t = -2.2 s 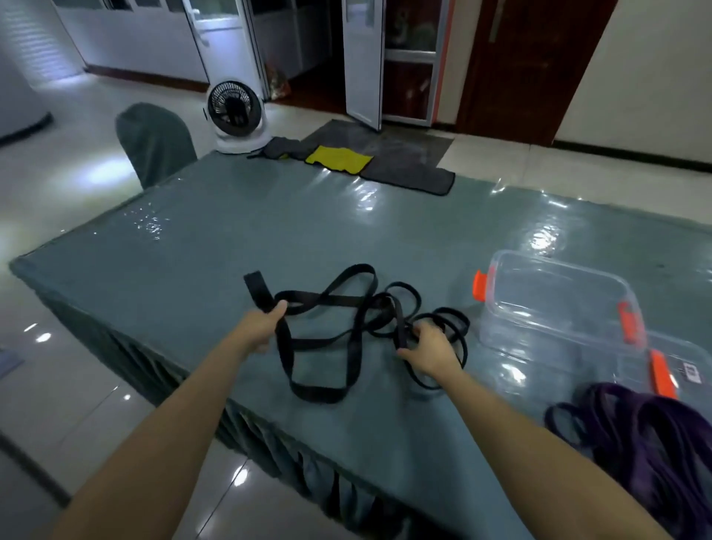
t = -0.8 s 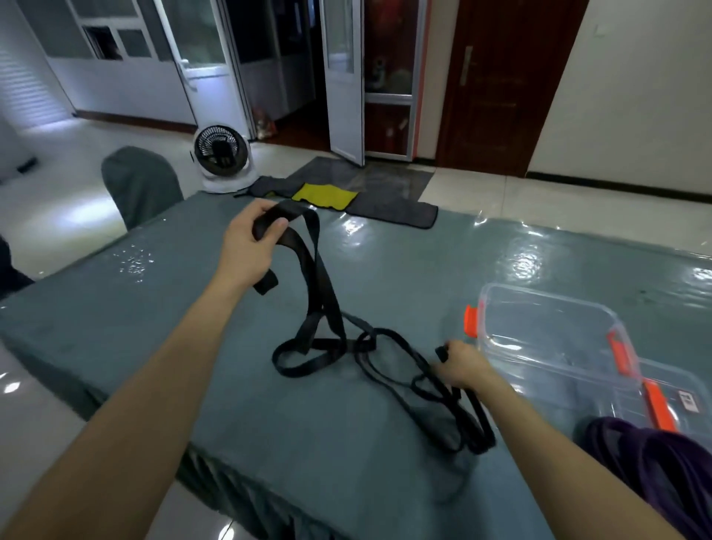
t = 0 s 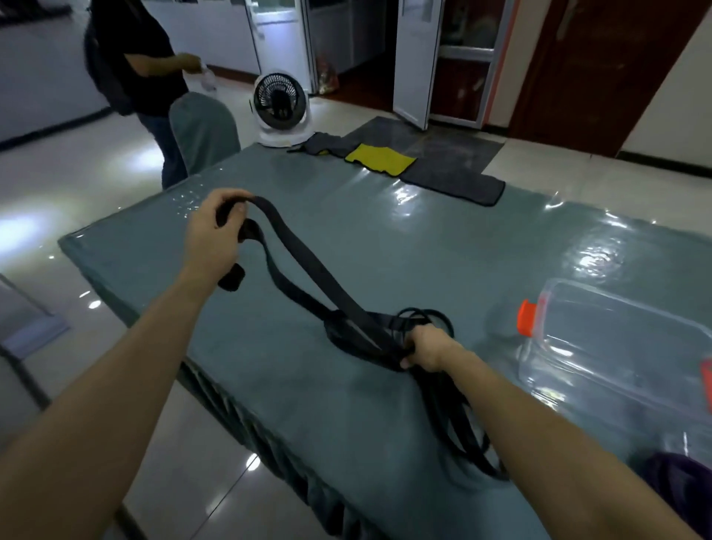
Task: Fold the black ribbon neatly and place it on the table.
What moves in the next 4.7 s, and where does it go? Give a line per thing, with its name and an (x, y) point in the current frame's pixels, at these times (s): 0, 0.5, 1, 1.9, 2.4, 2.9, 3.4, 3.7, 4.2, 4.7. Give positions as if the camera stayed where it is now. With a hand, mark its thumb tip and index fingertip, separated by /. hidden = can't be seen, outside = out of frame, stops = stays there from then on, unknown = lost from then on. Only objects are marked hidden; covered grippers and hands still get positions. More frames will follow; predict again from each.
wide black ribbon: (306, 278) (361, 208) (401, 252) (352, 271) (327, 331) (325, 339) (331, 345) (354, 309) (378, 228) (337, 226)
thin black ribbon: (445, 395) (445, 395) (445, 395) (445, 395) (448, 380) (444, 384) (433, 377) (434, 334) (503, 260) (422, 228)
left hand: (239, 205)/(252, 200) (248, 134)/(259, 125) (348, 261)/(354, 248) (346, 178)/(336, 194) (329, 294)/(302, 272) (371, 336)/(371, 315) (361, 310)/(366, 306) (391, 257)/(391, 247) (427, 84)/(417, 88) (354, 34)/(341, 26)
right hand: (405, 365)/(412, 352) (484, 80)/(484, 87) outside/(517, 8) (457, 259)/(456, 263) (414, 371)/(439, 347) (407, 378)/(424, 373) (408, 329)/(425, 329) (415, 283)/(414, 290) (441, 167)/(475, 192) (478, 79)/(495, 112)

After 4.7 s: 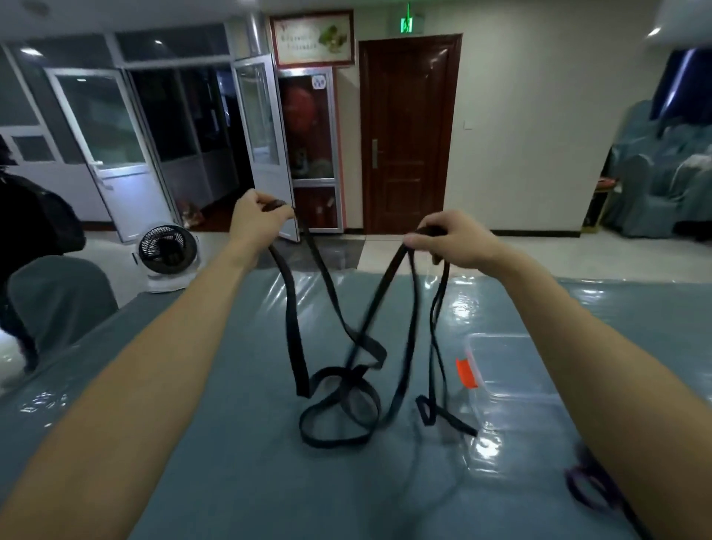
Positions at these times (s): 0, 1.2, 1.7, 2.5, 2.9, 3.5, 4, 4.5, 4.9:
wide black ribbon: (317, 351) (337, 418) stops
thin black ribbon: (421, 334) (481, 364) outside outside outside outside outside outside outside
left hand: (292, 209)/(278, 204) (442, 286)/(453, 291) outside/(637, 430) outside outside outside outside outside outside
right hand: (401, 232)/(414, 247) (531, 476)/(546, 487) outside outside outside outside outside outside outside

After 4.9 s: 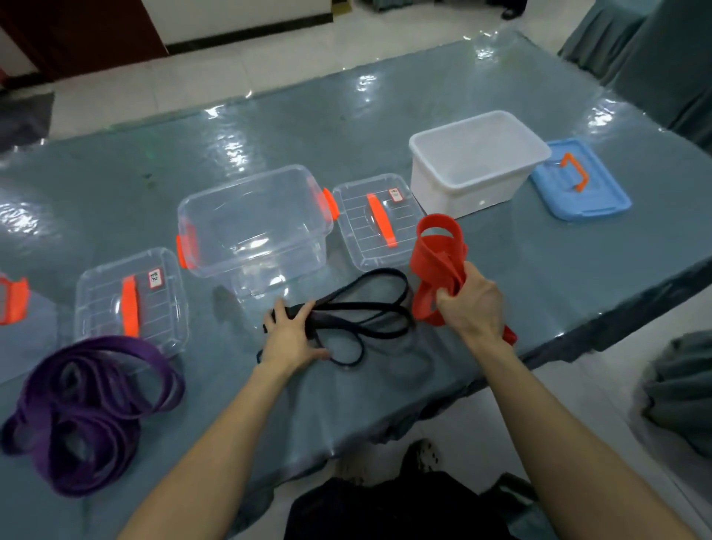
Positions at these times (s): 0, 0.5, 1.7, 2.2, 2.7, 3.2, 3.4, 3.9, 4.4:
thin black ribbon: (345, 315) (316, 322) (316, 322) (316, 322) (316, 322) (316, 322) (316, 322) (304, 316) (289, 319)
red ribbon: (442, 273) (460, 252) (635, 188) (587, 151) (518, 223) (548, 220) (548, 220) (548, 220) hidden
left hand: (332, 349)/(312, 303) (368, 285)/(352, 275) (583, 215)/(563, 204) (559, 195)/(547, 188) (516, 193)/(506, 163) (462, 245)/(464, 225) (371, 327)/(359, 298) (349, 364)/(334, 332) (314, 380)/(309, 367)
right hand: (443, 287)/(452, 281) (495, 256)/(491, 242) (696, 175)/(695, 166) (665, 143)/(664, 124) (569, 240)/(582, 197) (527, 231)/(524, 227) (438, 304)/(436, 265) (350, 356)/(368, 283) (335, 329)/(322, 309)

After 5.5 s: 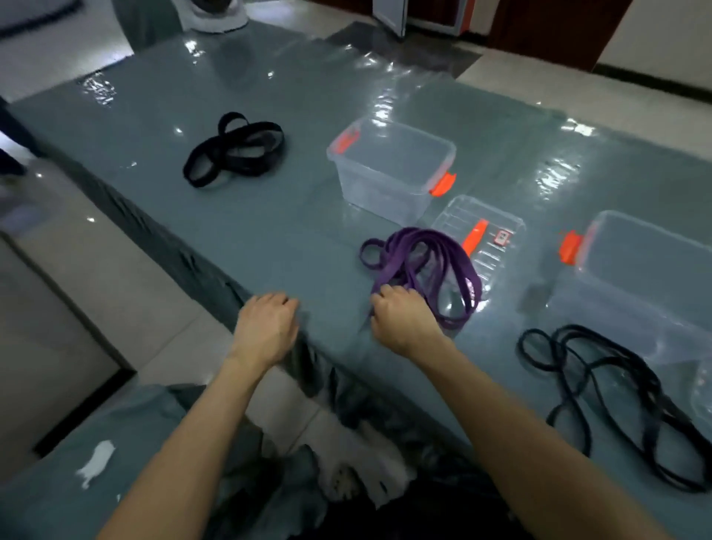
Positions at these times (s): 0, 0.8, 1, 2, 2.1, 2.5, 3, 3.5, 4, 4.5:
wide black ribbon: (236, 150) (236, 150) (236, 150) (217, 128) (209, 133) (247, 168) (295, 249) (305, 270) (421, 350) (692, 390)
left hand: (290, 319)/(288, 315) (158, 205)/(160, 203) (188, 186)/(191, 182) (219, 164)/(228, 150) (214, 164)/(223, 146) (237, 133)/(251, 119) (261, 281)/(286, 274) (327, 207)/(330, 203) (452, 316)/(455, 315) (625, 312)/(562, 314)
right hand: (377, 313)/(379, 306) (230, 191)/(233, 193) (244, 185)/(250, 187) (214, 201)/(268, 180) (194, 186)/(266, 166) (238, 186)/(249, 188) (317, 207)/(326, 222) (311, 399)/(317, 445) (390, 393)/(394, 415) (655, 410)/(682, 424)

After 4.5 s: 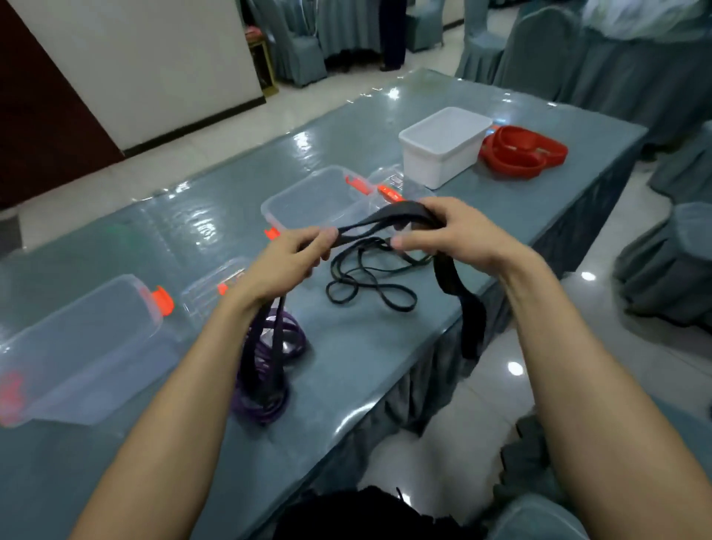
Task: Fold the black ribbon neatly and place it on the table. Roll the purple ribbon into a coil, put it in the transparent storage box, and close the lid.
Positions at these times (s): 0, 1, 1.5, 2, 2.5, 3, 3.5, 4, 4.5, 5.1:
wide black ribbon: (384, 223) (404, 185) (425, 216) (442, 196) (445, 212) (414, 195) (406, 214) (413, 214) stops
thin black ribbon: (373, 273) (373, 273) (373, 273) (373, 273) (355, 290) (360, 293) (357, 277) (361, 281) (369, 272) (369, 272)
purple ribbon: (270, 365) (270, 365) (270, 365) (270, 365) (270, 365) (270, 365) (270, 365) (270, 365) (270, 365) (243, 365)
left hand: (335, 228)/(323, 262) (416, 221)/(411, 220) (417, 166)/(404, 175) (418, 150)/(417, 166) (405, 252)/(391, 261) (394, 274)/(369, 288) (377, 260)/(357, 255) (391, 279)/(371, 275) (322, 339)/(310, 341) (229, 390)/(214, 402)
right hand: (391, 242)/(399, 235) (418, 82)/(422, 96) (445, 214)/(426, 215) (454, 212)/(449, 207) (455, 191)/(447, 190) (424, 203)/(429, 201) (426, 233)/(421, 221) (429, 226)/(426, 205) (382, 278)/(382, 281) (270, 362)/(282, 325)

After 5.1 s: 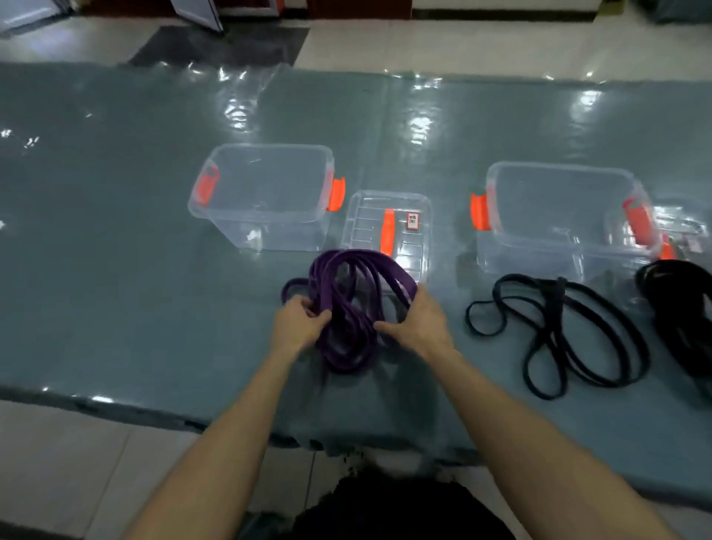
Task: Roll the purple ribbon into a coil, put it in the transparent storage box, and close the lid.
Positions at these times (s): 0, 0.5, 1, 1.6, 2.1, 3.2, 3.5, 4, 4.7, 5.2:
purple ribbon: (354, 303) (325, 290) (244, 277) (145, 286) (197, 306) (221, 277) (263, 283) (290, 283) (260, 286) (240, 280)
left hand: (329, 313)/(313, 310) (282, 259)/(282, 259) (150, 190)/(129, 187) (143, 251)/(153, 226) (48, 263)/(44, 250) (202, 304)/(194, 266) (227, 306)/(218, 310) (68, 255)/(74, 262) (136, 307)/(125, 265) (149, 252)/(160, 252)
right hand: (375, 327)/(412, 300) (377, 278)/(388, 281) (312, 211)/(322, 220) (74, 180)/(90, 164) (194, 342)/(220, 301) (274, 252)/(277, 235) (318, 234)/(314, 213) (228, 299)/(248, 265) (194, 265)/(200, 274) (191, 289)/(232, 254)

